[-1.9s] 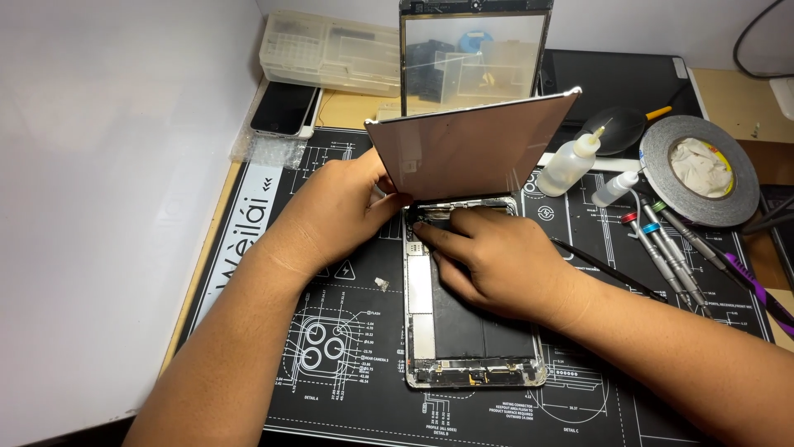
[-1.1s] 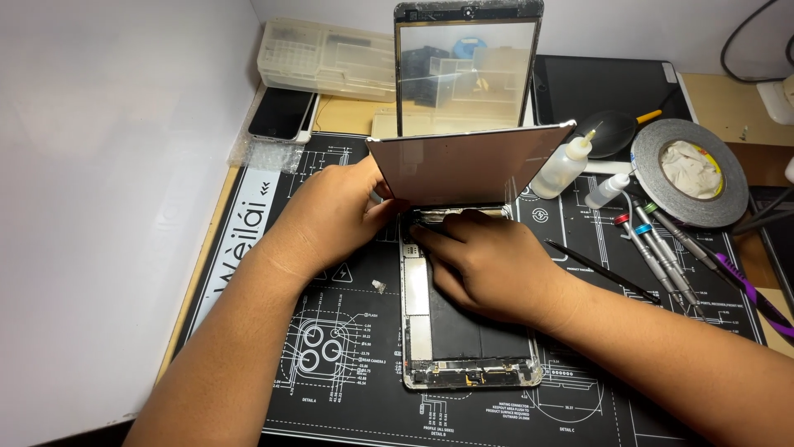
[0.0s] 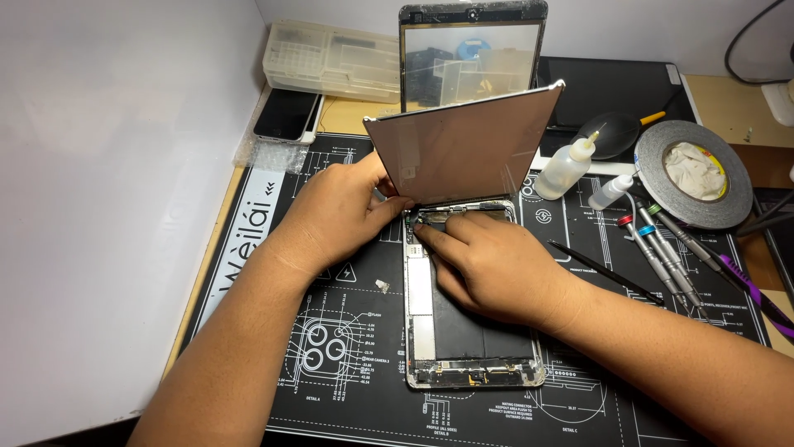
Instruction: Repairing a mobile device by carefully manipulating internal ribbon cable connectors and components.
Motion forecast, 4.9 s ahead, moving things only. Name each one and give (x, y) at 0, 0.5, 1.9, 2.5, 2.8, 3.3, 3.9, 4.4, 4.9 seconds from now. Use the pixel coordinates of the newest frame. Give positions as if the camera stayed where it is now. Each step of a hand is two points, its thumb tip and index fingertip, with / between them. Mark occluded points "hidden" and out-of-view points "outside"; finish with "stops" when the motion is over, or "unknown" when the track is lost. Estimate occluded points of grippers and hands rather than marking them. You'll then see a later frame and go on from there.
tablet LCD panel with silver back: (463, 149) (460, 143) (456, 139) (459, 134) stops
right hand: (438, 255)/(421, 231) (439, 259)/(424, 232) (437, 255)/(423, 232) (437, 256)/(421, 232) (436, 255)/(420, 230) (438, 257)/(421, 230) (438, 255)/(420, 230) (437, 255)/(421, 232) (438, 255)/(416, 215)

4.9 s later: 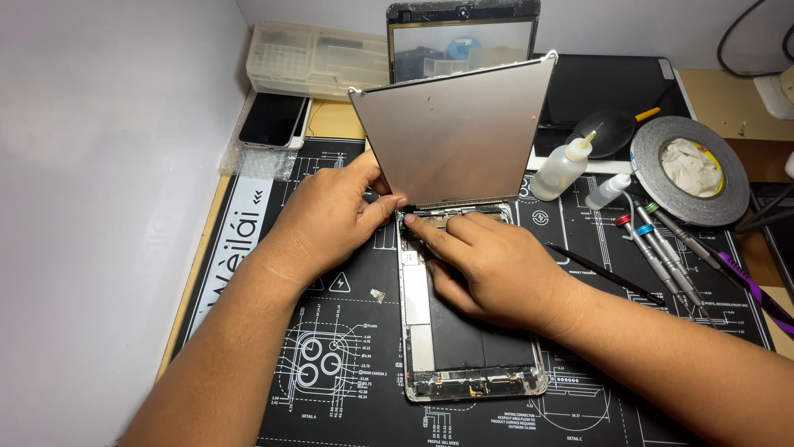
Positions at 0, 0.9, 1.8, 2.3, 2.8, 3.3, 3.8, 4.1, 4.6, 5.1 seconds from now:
tablet LCD panel with silver back: (454, 137) (456, 135) (460, 137) (463, 138) (464, 137) (464, 141) (465, 140) (465, 142) (473, 160) (482, 197)
left hand: (399, 196)/(388, 183) (398, 196)/(391, 182) (398, 200)/(391, 186) (398, 202)/(391, 186) (401, 203)/(390, 187) (400, 204)/(393, 187) (400, 204)/(393, 187) (399, 203)/(396, 188) (400, 209)/(397, 195) (389, 216)/(396, 208)
right hand: (434, 261)/(410, 221) (433, 261)/(416, 239) (436, 264)/(414, 237) (435, 264)/(409, 235) (436, 268)/(408, 237) (441, 260)/(411, 230) (457, 240)/(421, 213) (475, 214)/(453, 204) (559, 318)/(564, 250) (556, 203)/(604, 150)

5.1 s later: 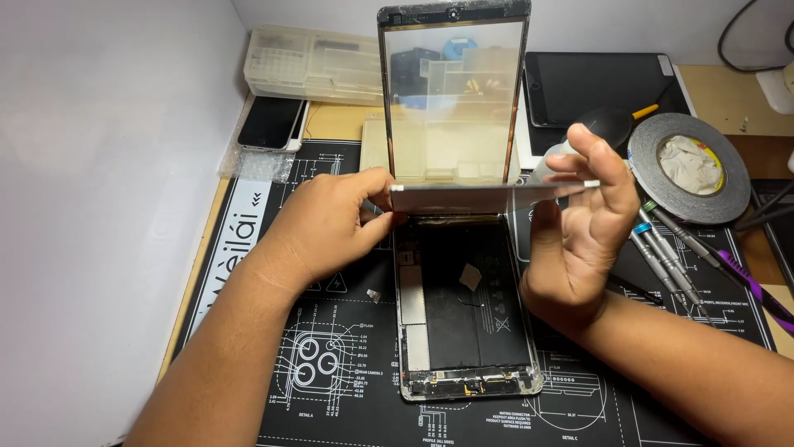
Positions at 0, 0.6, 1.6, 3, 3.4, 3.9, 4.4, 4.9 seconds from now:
tablet LCD panel with silver back: (474, 197) (475, 254) (470, 278) (460, 296) stops
left hand: (384, 217)/(391, 208) (383, 232)/(399, 225) (385, 243)/(398, 230) (391, 268)/(396, 220) (393, 263)/(397, 220) (391, 233)/(394, 224) (384, 235)/(389, 225) (396, 239)/(392, 221)
right hand: (545, 203)/(593, 149) (644, 291)/(520, 205) (629, 380)/(521, 296) (447, 374)/(456, 366) (450, 381)/(453, 366) (450, 383)/(452, 367) (443, 389)/(455, 357) (454, 391)/(498, 390)

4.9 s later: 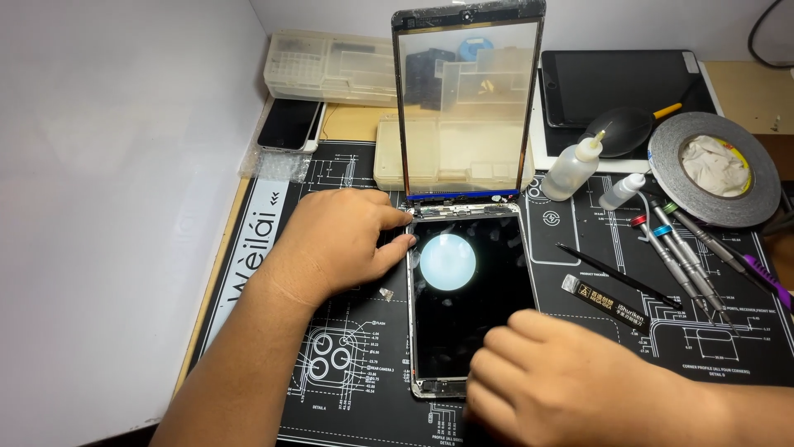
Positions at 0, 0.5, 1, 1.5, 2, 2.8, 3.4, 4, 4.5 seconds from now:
red-capped silver screwdriver: (665, 257) (665, 257) (665, 257) (656, 234) (672, 239) (629, 218) (599, 215) (551, 212) (525, 223)
left hand: (410, 239)/(406, 221) (403, 232)/(384, 243) (406, 229)/(405, 226) (404, 228)/(407, 226) (406, 228)/(405, 225) (403, 227)/(403, 224) (405, 230)/(404, 224) (432, 241)/(431, 244) (440, 260)/(443, 237)
right hand: (464, 390)/(508, 391) (701, 270)/(699, 288) (660, 250)/(714, 249) (662, 260)/(715, 287) (672, 251)/(718, 279) (612, 229)/(665, 255) (593, 224)/(635, 254) (539, 225)/(523, 206) (515, 231)/(506, 221)

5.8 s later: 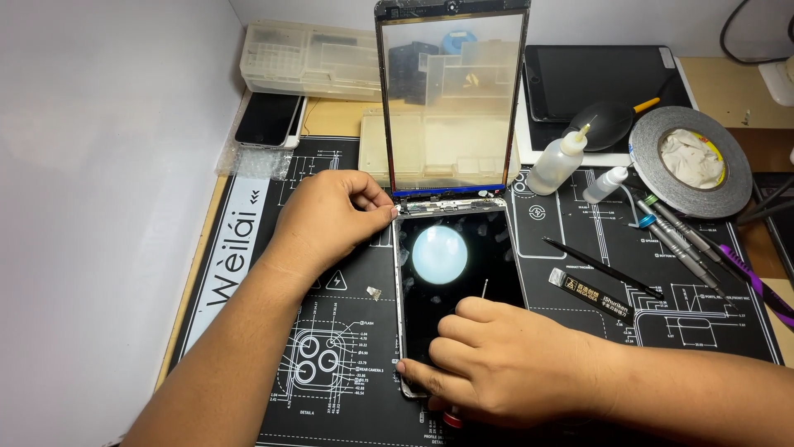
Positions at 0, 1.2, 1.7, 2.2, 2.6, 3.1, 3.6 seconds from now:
red-capped silver screwdriver: (464, 366) (465, 370) (499, 309) (517, 248) (515, 251) (517, 252) (511, 242)
left hand: (390, 210)/(388, 217) (400, 215)/(380, 216) (400, 217)/(382, 213) (398, 215)/(377, 221) (396, 218)/(380, 222) (398, 216)/(384, 215) (394, 192)/(392, 198)
right hand: (429, 398)/(399, 364) (426, 396)/(406, 363) (483, 289)/(470, 225) (534, 250)/(508, 206) (529, 252)/(504, 208) (535, 251)/(511, 205) (510, 243)/(502, 234)

